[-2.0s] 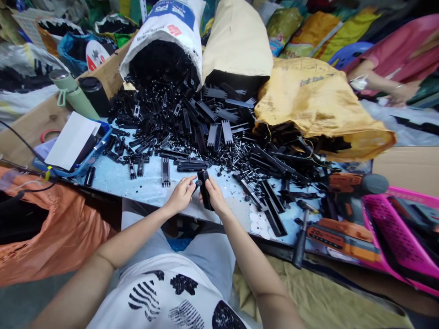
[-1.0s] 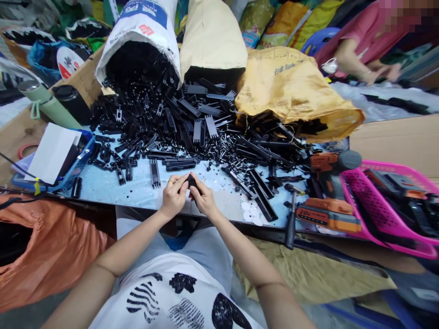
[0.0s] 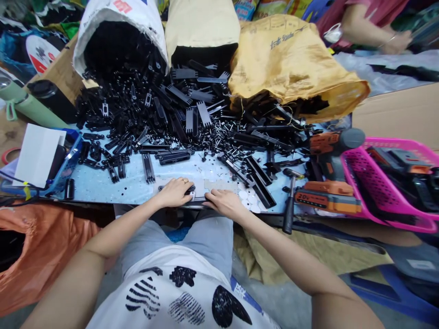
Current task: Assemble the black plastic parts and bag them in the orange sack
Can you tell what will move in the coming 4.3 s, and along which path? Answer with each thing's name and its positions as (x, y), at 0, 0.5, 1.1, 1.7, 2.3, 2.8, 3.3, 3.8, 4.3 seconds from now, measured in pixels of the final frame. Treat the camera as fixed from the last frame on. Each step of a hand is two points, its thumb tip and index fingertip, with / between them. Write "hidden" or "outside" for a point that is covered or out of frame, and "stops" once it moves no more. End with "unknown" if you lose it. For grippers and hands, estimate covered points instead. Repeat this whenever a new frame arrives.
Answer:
left hand: (192, 195)/(193, 187) (192, 204)/(189, 191) (196, 161)/(200, 159) (161, 184)/(159, 181) (163, 187)/(163, 182) (174, 202)/(169, 206) (175, 200)/(173, 201) (187, 190)/(180, 192) (185, 185)/(177, 189)
right hand: (205, 204)/(210, 200) (203, 200)/(206, 196) (213, 157)/(211, 158) (199, 189)/(197, 189) (198, 190)/(197, 193) (165, 198)/(159, 185) (172, 198)/(167, 187) (200, 203)/(211, 199) (191, 203)/(189, 186)

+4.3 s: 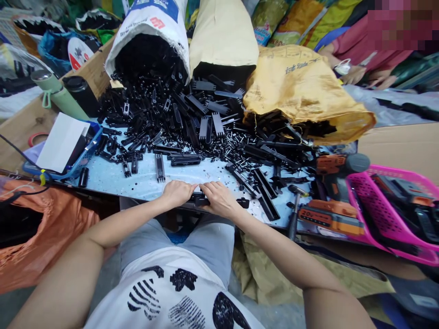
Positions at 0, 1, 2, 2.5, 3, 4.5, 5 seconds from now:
small hammer with black grip: (294, 216) (287, 187) (286, 202) stops
black forked plastic part: (189, 196) (187, 182) (189, 216) (210, 223) (182, 170) stops
long black plastic channel: (221, 201) (216, 185) (223, 221) (220, 228) hidden hidden hidden
black forked plastic part: hidden hidden hidden hidden (209, 129) (199, 186) (193, 183)
left hand: (196, 187)/(187, 190) (187, 185)/(193, 181) (196, 208)/(187, 205) (209, 238)/(215, 210) (176, 156)/(172, 149) (188, 183)/(190, 173) (187, 182)/(192, 170)
right hand: (200, 205)/(199, 188) (282, 205)/(284, 203) (233, 226)/(236, 218) (211, 197)/(207, 179) (205, 133)/(210, 133) (196, 181)/(192, 168) (194, 188)/(194, 171)

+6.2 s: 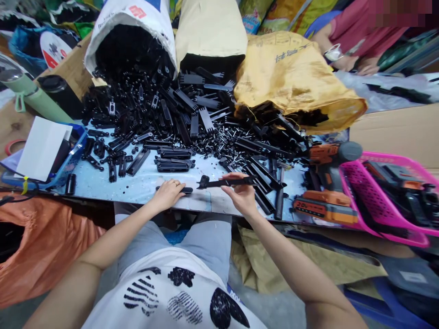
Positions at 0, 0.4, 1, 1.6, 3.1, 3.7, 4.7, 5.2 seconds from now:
long black plastic channel: (228, 183) (216, 194) (205, 201) (206, 197) (207, 201) (215, 199) (209, 192) (209, 192)
left hand: (184, 193)/(185, 186) (185, 193)/(187, 186) (192, 208)/(188, 188) (200, 200)/(198, 184) (168, 190)/(171, 187) (198, 204)/(196, 191) (193, 199)/(191, 185) (188, 200)/(190, 186)
right hand: (226, 185)/(232, 172) (216, 199)/(219, 190) (200, 203)/(204, 200) (203, 201)/(207, 197) (202, 192)/(202, 193) (204, 203)/(202, 189) (250, 186)/(257, 182) (286, 178)/(290, 181)

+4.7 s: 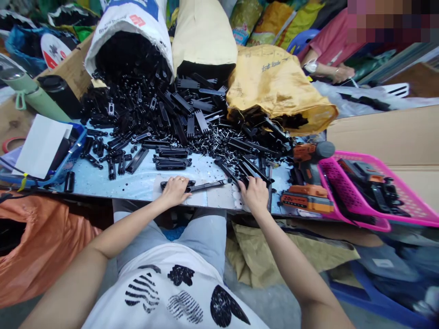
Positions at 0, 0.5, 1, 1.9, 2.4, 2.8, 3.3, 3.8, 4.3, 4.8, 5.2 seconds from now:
small hammer with black grip: (270, 190) (269, 190) (278, 181) (273, 188) (271, 198) stops
black forked plastic part: (177, 185) (177, 184) (176, 184) (178, 185) (172, 182) (186, 252) (191, 203) (169, 174) (165, 170) stops
long black plastic channel: (208, 186) (208, 186) (208, 186) (208, 186) (201, 186) (215, 256) (201, 204) hidden hidden hidden hidden
black forked plastic part: hidden hidden hidden hidden hidden hidden hidden (192, 124) (196, 143) (191, 186) (202, 185)
small black plastic insert: hidden hidden hidden hidden hidden hidden hidden hidden hidden (120, 165) (147, 188)
left hand: (191, 194)/(189, 182) (187, 196)/(188, 183) (186, 197)/(188, 183) (182, 196)/(184, 182) (182, 179)/(173, 179) (178, 250)/(178, 237) (190, 224)/(192, 191) (189, 184)/(179, 156) (161, 158)/(157, 148) (131, 164)/(129, 158) (146, 190)/(143, 186)
right hand: (242, 182)/(249, 179) (274, 175)/(277, 178) (273, 175)/(280, 178) (269, 183)/(274, 186) (193, 187)/(203, 183) (227, 278)/(219, 240) (193, 183)/(195, 176) (187, 130)/(191, 124) (197, 147)/(201, 142) (195, 190)/(190, 177) (198, 177)/(213, 168)

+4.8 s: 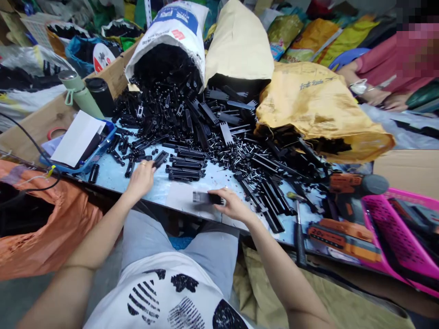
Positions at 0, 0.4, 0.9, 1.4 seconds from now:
black forked plastic part: (208, 198) (218, 199) (204, 200) (198, 192)
small black plastic insert: (141, 166) (163, 192) (181, 187) (186, 193)
left hand: (152, 166)/(150, 160) (162, 195)/(159, 190) (184, 188)/(186, 186) (186, 196)/(190, 185)
right hand: (212, 204)/(208, 189) (216, 190)/(233, 184) (202, 189)/(199, 180) (193, 198)/(191, 182)

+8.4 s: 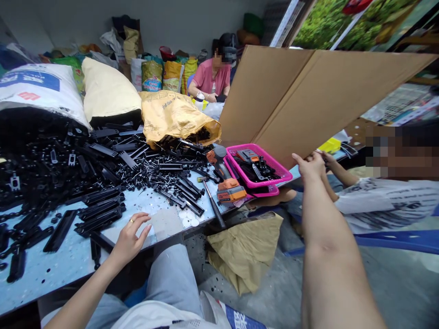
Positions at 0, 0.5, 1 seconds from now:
left hand: (148, 226)/(150, 220) (148, 227)/(151, 222) (253, 147)/(256, 132)

